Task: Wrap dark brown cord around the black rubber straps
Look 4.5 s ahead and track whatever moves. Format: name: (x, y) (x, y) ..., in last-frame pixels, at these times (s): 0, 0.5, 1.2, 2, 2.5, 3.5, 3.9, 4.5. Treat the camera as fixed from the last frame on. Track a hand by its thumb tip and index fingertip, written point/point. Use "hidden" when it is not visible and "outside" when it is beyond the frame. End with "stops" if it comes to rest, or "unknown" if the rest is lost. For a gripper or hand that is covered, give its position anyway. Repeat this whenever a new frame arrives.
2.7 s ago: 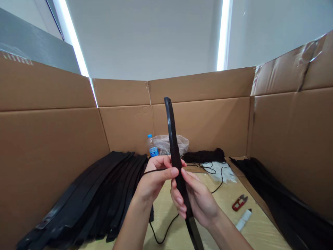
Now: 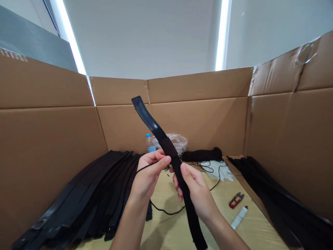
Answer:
right hand: (180, 163)/(171, 176) (181, 164)/(172, 175) (176, 167)/(167, 178) (180, 167)/(169, 187) (175, 167)/(168, 168) (171, 168)/(166, 171) (177, 169)/(164, 188) (179, 164)/(170, 172)

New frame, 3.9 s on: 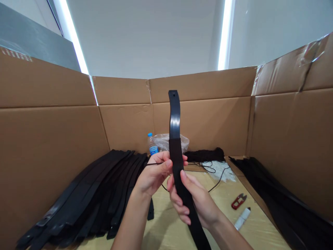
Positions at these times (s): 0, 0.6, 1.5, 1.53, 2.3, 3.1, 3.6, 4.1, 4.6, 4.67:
black rubber strap: (178, 171) (183, 168) (181, 164) (182, 164) (182, 171) (178, 173) (181, 166) (188, 168) stops
dark brown cord: (164, 163) (166, 161) (167, 161) (167, 161) (166, 163) (166, 162) (165, 160) (170, 162) (172, 165) (173, 166)
left hand: (177, 163)/(169, 167) (178, 159)/(170, 164) (179, 160)/(172, 164) (178, 160)/(171, 164) (177, 162)/(168, 164) (178, 161)/(167, 165) (178, 157)/(172, 161) (184, 158)/(176, 167) (185, 161)/(177, 171) (185, 163)/(177, 173)
right hand: (180, 169)/(168, 188) (182, 164)/(173, 172) (178, 165)/(172, 171) (179, 165)/(172, 173) (177, 170)/(173, 180) (168, 175)/(166, 178) (181, 163)/(178, 180) (190, 166)/(180, 178) (195, 170)/(183, 184) (195, 170)/(182, 183)

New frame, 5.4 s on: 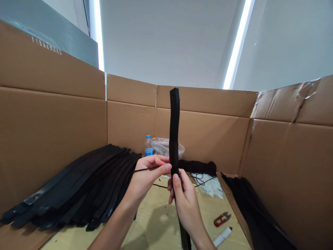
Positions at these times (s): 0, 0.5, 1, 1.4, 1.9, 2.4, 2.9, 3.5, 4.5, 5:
black rubber strap: (175, 170) (173, 176) (179, 169) (174, 172) (174, 170) (172, 176) (176, 171) (170, 166) (171, 168) (169, 162)
right hand: (173, 173)/(166, 175) (178, 175)/(163, 185) (178, 170)/(172, 175) (177, 174)/(167, 181) (173, 172)/(167, 181) (173, 176)/(162, 183) (178, 171)/(171, 181) (165, 177)/(167, 172) (166, 177)/(167, 175) (177, 176)/(162, 180)

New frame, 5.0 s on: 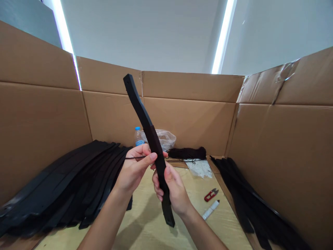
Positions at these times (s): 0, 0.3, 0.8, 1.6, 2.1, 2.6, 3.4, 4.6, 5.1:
black rubber strap: (158, 152) (158, 153) (158, 156) (160, 162) (160, 156) (161, 164) (165, 170) (158, 156) (163, 151)
dark brown cord: (148, 156) (147, 155) (145, 157) (146, 154) (149, 156) (149, 157) (156, 164) (147, 155) (147, 155)
left hand: (160, 155)/(151, 160) (158, 154)/(149, 159) (157, 155)/(148, 160) (157, 153)/(148, 158) (160, 153)/(151, 158) (163, 155)/(150, 159) (167, 164)/(156, 167) (159, 156)/(149, 158) (159, 154)/(153, 157)
right hand: (166, 165)/(153, 171) (166, 166)/(151, 170) (166, 163)/(152, 174) (165, 165)/(149, 179) (156, 166)/(157, 166) (166, 164)/(150, 172) (165, 170)/(162, 156) (163, 165)/(156, 173) (161, 163)/(157, 167)

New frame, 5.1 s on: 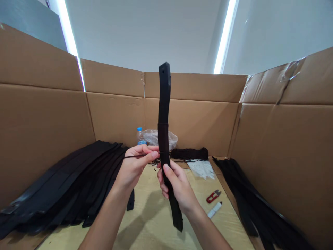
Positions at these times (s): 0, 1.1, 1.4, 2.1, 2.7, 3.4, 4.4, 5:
black rubber strap: (164, 151) (165, 156) (166, 157) (159, 157) (165, 157) (162, 152) (159, 154) (164, 161)
dark brown cord: (149, 155) (150, 154) (150, 155) (150, 155) (149, 153) (151, 155) (154, 159) (155, 160)
left hand: (160, 154)/(154, 158) (161, 153)/(154, 157) (162, 154)/(155, 157) (162, 154)/(151, 159) (159, 150)/(155, 154) (162, 153)/(151, 158) (166, 157)/(152, 162) (166, 161)/(158, 163)
right hand: (162, 163)/(158, 168) (167, 163)/(158, 172) (168, 163)/(158, 171) (155, 172)/(155, 167) (166, 161)/(157, 172) (159, 166)/(161, 167) (161, 165)/(158, 166) (170, 164)/(159, 174)

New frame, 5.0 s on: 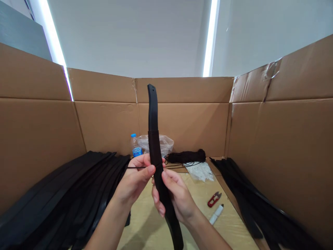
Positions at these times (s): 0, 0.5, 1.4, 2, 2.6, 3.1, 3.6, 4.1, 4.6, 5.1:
black rubber strap: (157, 167) (158, 160) (155, 155) (159, 152) (159, 155) (157, 164) (155, 165) (158, 163) (159, 171) (160, 159)
left hand: (159, 168)/(151, 171) (159, 163)/(148, 168) (160, 164)/(149, 169) (159, 163)/(152, 169) (157, 162)/(148, 169) (156, 167)/(149, 172) (153, 170)/(147, 176) (155, 163)/(148, 169) (161, 166)/(155, 170) (159, 162)/(150, 167)
right hand: (164, 170)/(153, 182) (158, 171)/(153, 175) (153, 173)/(154, 173) (159, 168)/(156, 168) (158, 169)/(158, 172) (165, 173)/(151, 186) (164, 174)/(149, 191) (162, 170)/(153, 186) (162, 170)/(151, 189) (167, 165)/(160, 177)

